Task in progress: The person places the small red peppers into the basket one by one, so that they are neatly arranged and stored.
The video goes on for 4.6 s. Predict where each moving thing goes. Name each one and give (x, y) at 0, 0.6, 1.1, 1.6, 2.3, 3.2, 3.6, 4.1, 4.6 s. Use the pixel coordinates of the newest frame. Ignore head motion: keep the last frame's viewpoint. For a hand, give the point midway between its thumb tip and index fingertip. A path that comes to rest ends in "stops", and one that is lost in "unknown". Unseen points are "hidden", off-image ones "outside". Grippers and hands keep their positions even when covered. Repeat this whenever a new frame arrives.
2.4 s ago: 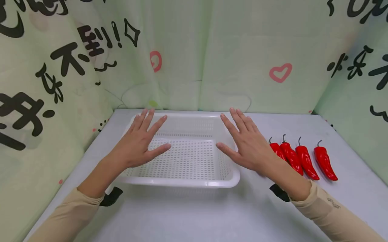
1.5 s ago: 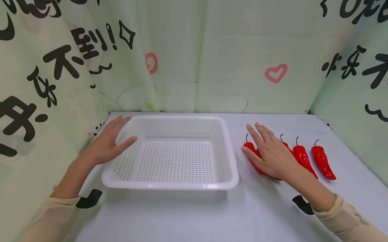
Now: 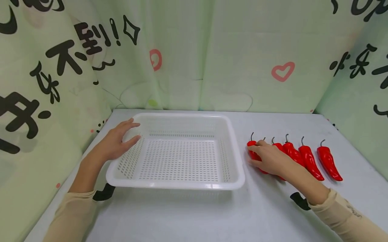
small red pepper: (256, 155) (256, 156) (256, 155) (254, 154) (248, 138) (228, 127) (218, 123) (203, 120) (189, 118)
right hand: (252, 156) (253, 157) (254, 155) (252, 152) (247, 136) (227, 125) (218, 121) (203, 118) (189, 115)

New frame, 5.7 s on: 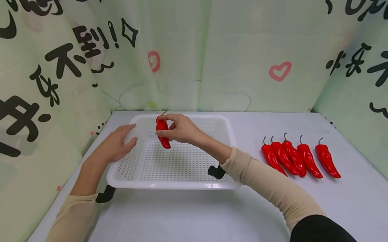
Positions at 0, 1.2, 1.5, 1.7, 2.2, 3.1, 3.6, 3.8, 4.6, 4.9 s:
small red pepper: (162, 132) (157, 162) stops
right hand: (164, 127) (165, 131) (166, 126) (168, 123) (184, 114) (215, 118) (236, 119) (242, 121) (258, 133) (261, 137)

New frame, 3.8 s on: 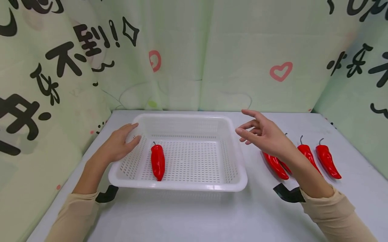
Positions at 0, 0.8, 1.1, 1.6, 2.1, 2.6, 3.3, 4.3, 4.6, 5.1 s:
small red pepper: (273, 163) (273, 163) (273, 163) (273, 163) (273, 162) (271, 163) (266, 164) (264, 157) (266, 149) (264, 138)
right hand: (244, 121) (259, 133) (262, 137) (268, 145) (270, 147) (268, 152) (263, 154) (264, 145) (267, 137) (266, 124)

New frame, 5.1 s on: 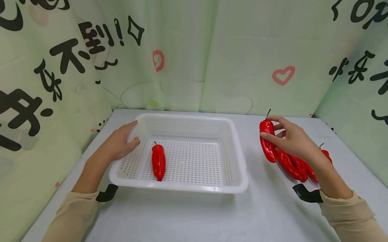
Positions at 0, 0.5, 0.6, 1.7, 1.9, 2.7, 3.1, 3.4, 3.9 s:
small red pepper: (267, 141) (258, 134) (256, 133) (230, 122) (226, 120) (207, 118) (195, 121) (187, 125) (180, 132)
right hand: (267, 127) (258, 120) (257, 119) (231, 109) (227, 107) (207, 105) (196, 108) (188, 112) (182, 122)

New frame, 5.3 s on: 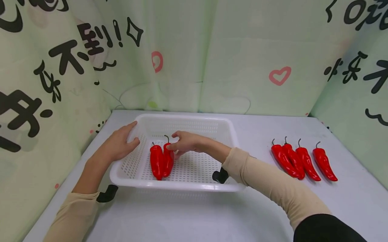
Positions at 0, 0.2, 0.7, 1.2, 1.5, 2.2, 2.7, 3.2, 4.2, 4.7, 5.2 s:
right hand: (175, 143) (175, 139) (179, 124) (187, 111) (196, 108) (220, 104) (235, 105) (243, 111) (255, 125) (261, 130) (270, 135)

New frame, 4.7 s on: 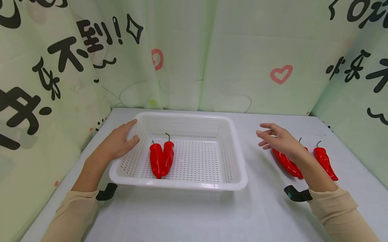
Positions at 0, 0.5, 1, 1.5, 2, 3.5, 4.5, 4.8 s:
small red pepper: (283, 160) (283, 160) (283, 160) (283, 161) (280, 160) (273, 158) (267, 149) (265, 143)
right hand: (261, 129) (270, 133) (280, 138) (283, 145) (280, 150) (269, 149) (264, 139) (262, 132)

